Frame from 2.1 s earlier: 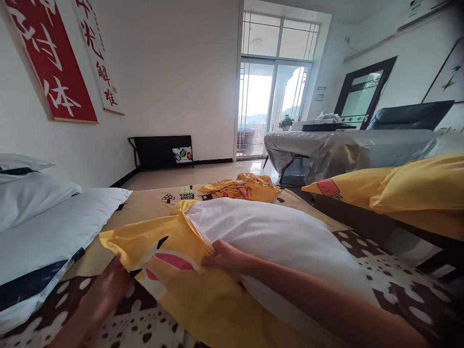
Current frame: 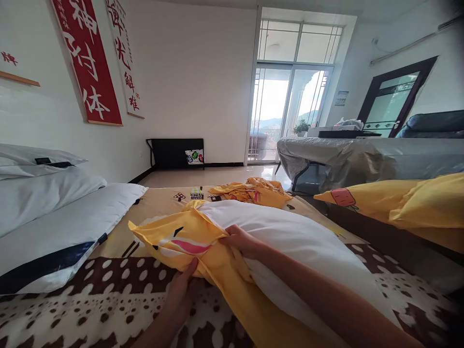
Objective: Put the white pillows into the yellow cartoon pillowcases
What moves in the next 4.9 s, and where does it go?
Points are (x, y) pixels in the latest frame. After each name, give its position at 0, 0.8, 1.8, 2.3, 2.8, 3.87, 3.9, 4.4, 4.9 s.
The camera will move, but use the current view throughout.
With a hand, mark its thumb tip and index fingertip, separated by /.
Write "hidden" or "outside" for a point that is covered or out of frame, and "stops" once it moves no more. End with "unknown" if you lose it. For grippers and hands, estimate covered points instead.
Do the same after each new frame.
yellow cartoon pillowcase: (207, 253) (208, 252) (205, 257) (210, 263) (220, 270) (196, 273) (196, 274) (184, 277) (161, 235)
white pillow: (297, 251) (297, 251) (297, 251) (297, 251) (297, 251) (275, 262) (276, 263) (273, 250) (281, 241)
left hand: (199, 260)/(198, 254) (204, 257)/(200, 264) (202, 273)/(207, 269) (174, 233)/(176, 228) (174, 237)/(175, 230) (177, 278)/(168, 295) (177, 278)/(168, 293) (156, 240)/(152, 254) (194, 202)/(188, 202)
right hand: (217, 246)/(220, 247) (209, 244)/(216, 242) (216, 247)/(213, 250) (244, 280)/(243, 277) (268, 271)/(271, 276) (239, 230)/(240, 224) (239, 230)/(240, 224) (250, 194)/(246, 194) (259, 229)/(247, 221)

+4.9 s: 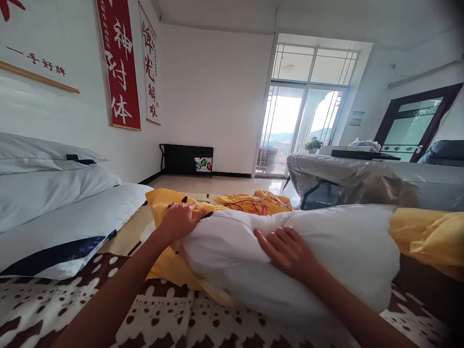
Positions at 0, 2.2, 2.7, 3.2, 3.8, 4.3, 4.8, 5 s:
yellow cartoon pillowcase: (170, 237) (194, 224) (175, 217) (176, 220) (199, 216) (194, 212) (193, 220) (197, 224)
white pillow: (290, 256) hidden (306, 266) (314, 293) (304, 268) (308, 260) (306, 259) (307, 268)
left hand: (204, 208)/(198, 207) (253, 244)/(255, 247) (214, 213)/(207, 220) (242, 213)/(244, 214) (248, 197)/(248, 198) (238, 205)/(240, 202) (239, 235)/(246, 231) (248, 245)/(256, 239)

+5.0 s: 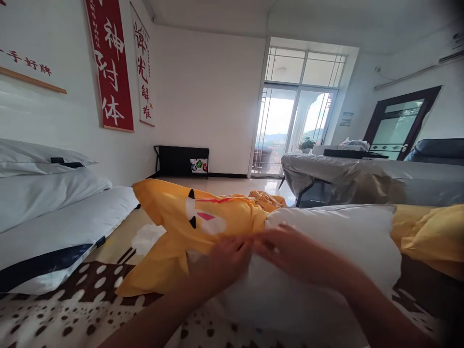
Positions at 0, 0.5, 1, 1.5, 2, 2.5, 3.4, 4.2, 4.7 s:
yellow cartoon pillowcase: (188, 227) (195, 235) (199, 248) (206, 247) (204, 245) (195, 247) (184, 261) (191, 255) (198, 255)
white pillow: (301, 271) (315, 270) (324, 274) (326, 274) (354, 282) (359, 288) (353, 301) (333, 282) (327, 275)
left hand: (242, 248)/(249, 241) (181, 268)/(182, 264) (181, 202)/(174, 209) (189, 215)/(175, 228) (179, 197)/(175, 203) (108, 194)/(147, 215) (152, 216)/(155, 217) (153, 223)/(147, 222) (169, 239)/(177, 233)
right hand: (249, 239)/(242, 238) (213, 198)/(214, 206) (230, 195)/(230, 201) (246, 194)/(241, 199) (199, 197)/(197, 190) (193, 189)/(200, 198) (176, 240)/(187, 243) (194, 247)/(205, 253) (206, 243)/(213, 251)

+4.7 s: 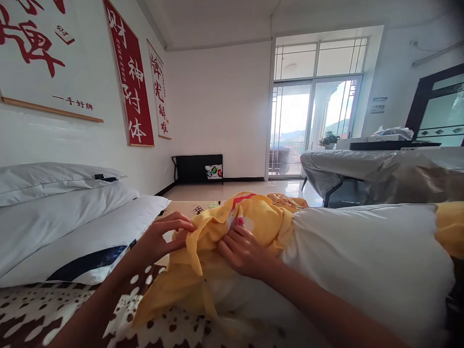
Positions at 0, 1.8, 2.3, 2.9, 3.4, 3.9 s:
yellow cartoon pillowcase: (214, 253) (203, 248) (200, 263) (199, 243) stops
white pillow: (334, 271) (332, 281) (336, 287) stops
left hand: (188, 239)/(194, 234) (144, 213)/(147, 217) (166, 227)/(155, 219) (156, 201)/(156, 196) (161, 207)/(160, 210) (162, 206)/(157, 204)
right hand: (220, 243)/(227, 251) (235, 199)/(240, 207) (218, 229)/(220, 226) (233, 206)/(241, 207) (219, 203)/(221, 198) (208, 196)/(212, 201)

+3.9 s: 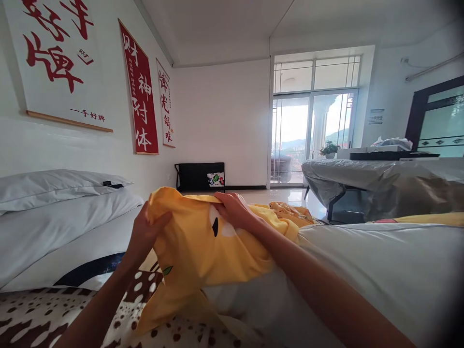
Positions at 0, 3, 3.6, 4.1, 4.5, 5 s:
yellow cartoon pillowcase: (203, 246) (161, 227) (166, 232) (159, 245) (150, 251) (157, 243)
white pillow: (334, 285) (290, 247) (266, 260) (258, 259) stops
right hand: (214, 203)/(217, 208) (211, 221)/(205, 215) (255, 198)/(252, 196) (262, 222)/(254, 218) (246, 218)/(240, 214) (254, 263)/(250, 234)

